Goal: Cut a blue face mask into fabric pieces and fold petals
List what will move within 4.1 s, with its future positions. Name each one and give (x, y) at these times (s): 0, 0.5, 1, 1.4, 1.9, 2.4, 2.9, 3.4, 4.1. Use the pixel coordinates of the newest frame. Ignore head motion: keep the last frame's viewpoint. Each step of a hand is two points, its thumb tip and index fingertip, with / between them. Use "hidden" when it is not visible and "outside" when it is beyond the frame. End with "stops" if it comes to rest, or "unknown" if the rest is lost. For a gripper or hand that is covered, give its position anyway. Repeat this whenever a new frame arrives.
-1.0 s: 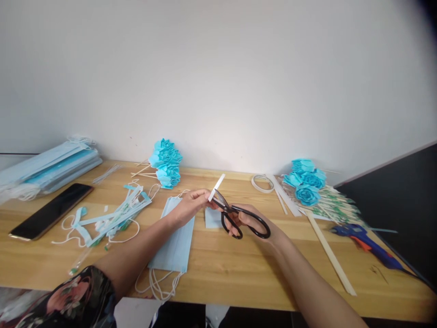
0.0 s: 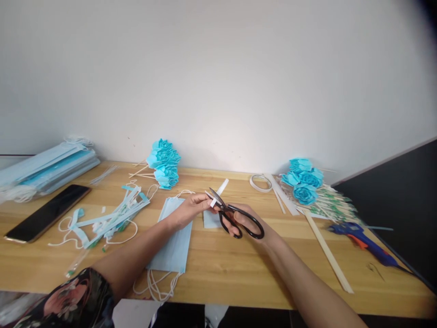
left hand: (214, 202)/(217, 208) (214, 195)/(216, 204) (205, 189)/(209, 198) (206, 190)/(212, 198) (211, 197)/(215, 202) (213, 202)/(215, 207) (211, 205)/(216, 208) (212, 198)/(218, 204) (215, 200)/(219, 205)

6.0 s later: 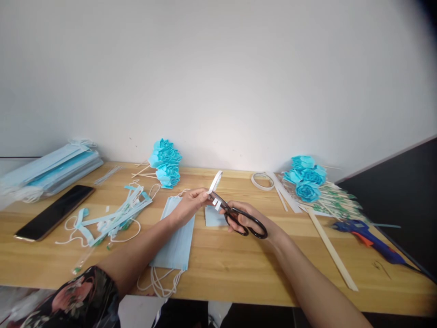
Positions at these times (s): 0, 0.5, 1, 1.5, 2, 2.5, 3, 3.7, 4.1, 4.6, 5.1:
right hand: (240, 216)/(221, 214) (240, 218)/(221, 215) (238, 216)/(221, 214) (238, 214)/(222, 211) (236, 215)/(222, 211) (238, 227)/(219, 216) (236, 215)/(222, 213) (236, 213)/(223, 213) (235, 212)/(222, 213) (234, 211)/(219, 213) (224, 226)/(215, 222)

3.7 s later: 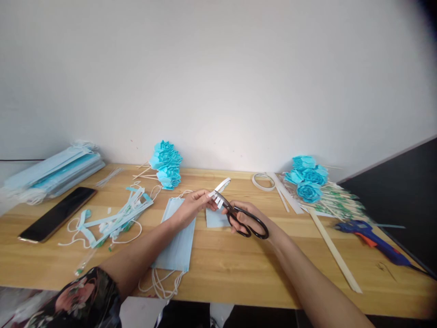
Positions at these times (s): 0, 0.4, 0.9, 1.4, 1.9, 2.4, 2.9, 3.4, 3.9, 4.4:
black-handled scissors: (236, 212) (235, 212) (235, 212) (231, 221) (344, 205) (310, 245) (283, 243) stops
thin white tape roll: (221, 187) (220, 186) (220, 186) (216, 184) (255, 200) (268, 207) stops
small blue and white mask fabric piece: (216, 219) (216, 219) (216, 219) (216, 219) (216, 219) (216, 219) (216, 219) (219, 214) (216, 206) (212, 189)
left hand: (213, 194)/(216, 202) (213, 194)/(216, 202) (212, 195)/(216, 202) (212, 190)/(213, 198) (255, 208)/(254, 211) (235, 197)/(237, 191) (211, 207)/(213, 205) (207, 217)/(210, 218) (217, 209)/(220, 204) (216, 185)/(217, 189)
right hand: (237, 214)/(224, 214) (236, 213)/(223, 214) (235, 212)/(221, 214) (225, 228)/(216, 223) (338, 199)/(315, 186) (308, 238)/(292, 238) (274, 218)/(273, 220) (223, 210)/(228, 210) (226, 206)/(226, 208) (215, 188)/(215, 177)

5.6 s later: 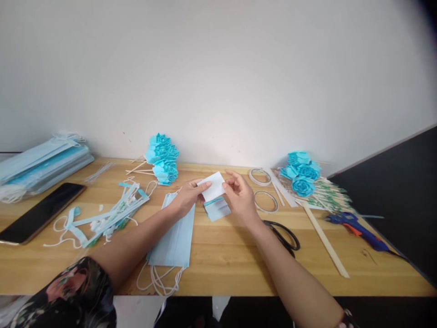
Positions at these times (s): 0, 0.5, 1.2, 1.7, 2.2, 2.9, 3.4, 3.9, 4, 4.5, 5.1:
left hand: (212, 183)/(213, 189) (218, 190)/(213, 196) (218, 191)/(215, 199) (209, 180)/(212, 183) (212, 185)/(211, 191) (214, 189)/(211, 191) (214, 190)/(211, 191) (216, 190)/(214, 183) (215, 189)/(212, 182) (212, 188)/(212, 172) (215, 186)/(209, 196)
right hand: (224, 184)/(225, 172) (221, 186)/(220, 186) (223, 183)/(223, 187) (225, 184)/(221, 178) (220, 188)/(216, 187) (219, 189)/(218, 189) (220, 189)/(220, 188) (220, 188)/(220, 179) (220, 188)/(220, 177) (217, 193)/(214, 179) (217, 189)/(214, 182)

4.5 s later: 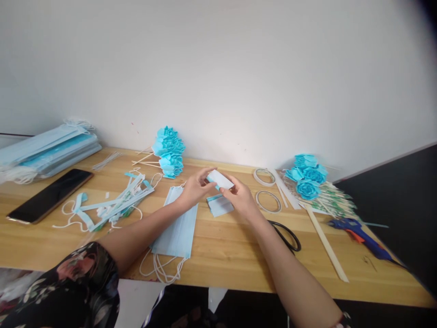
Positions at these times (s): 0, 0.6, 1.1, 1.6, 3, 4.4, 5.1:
small blue and white mask fabric piece: (220, 179) (220, 180) (221, 181) (227, 193) (219, 177) (217, 176) (216, 176)
left hand: (217, 184)/(217, 168) (221, 182)/(214, 191) (222, 181)/(214, 192) (227, 195)/(218, 203) (215, 176)/(218, 180) (215, 177)/(218, 181) (217, 180)/(216, 185)
right hand: (221, 189)/(219, 176) (223, 185)/(219, 178) (225, 183)/(221, 176) (221, 186)/(223, 191) (220, 189)/(221, 171) (223, 187)/(213, 187) (222, 185)/(221, 185)

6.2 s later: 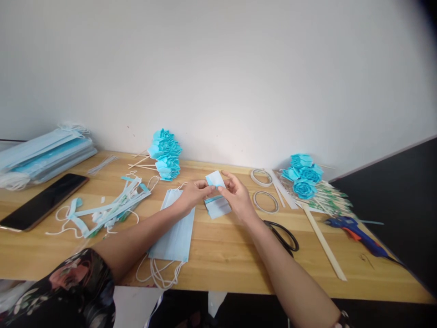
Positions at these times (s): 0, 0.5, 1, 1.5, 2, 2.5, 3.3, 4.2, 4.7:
small blue and white mask fabric piece: (215, 180) (218, 182) (220, 187) (218, 192) (214, 192) (213, 193) (220, 188) (217, 181) (218, 179)
right hand: (219, 187)/(222, 172) (218, 189)/(217, 177) (220, 187)/(219, 177) (222, 185)/(222, 185) (224, 192)/(217, 190) (223, 192)/(216, 191) unknown

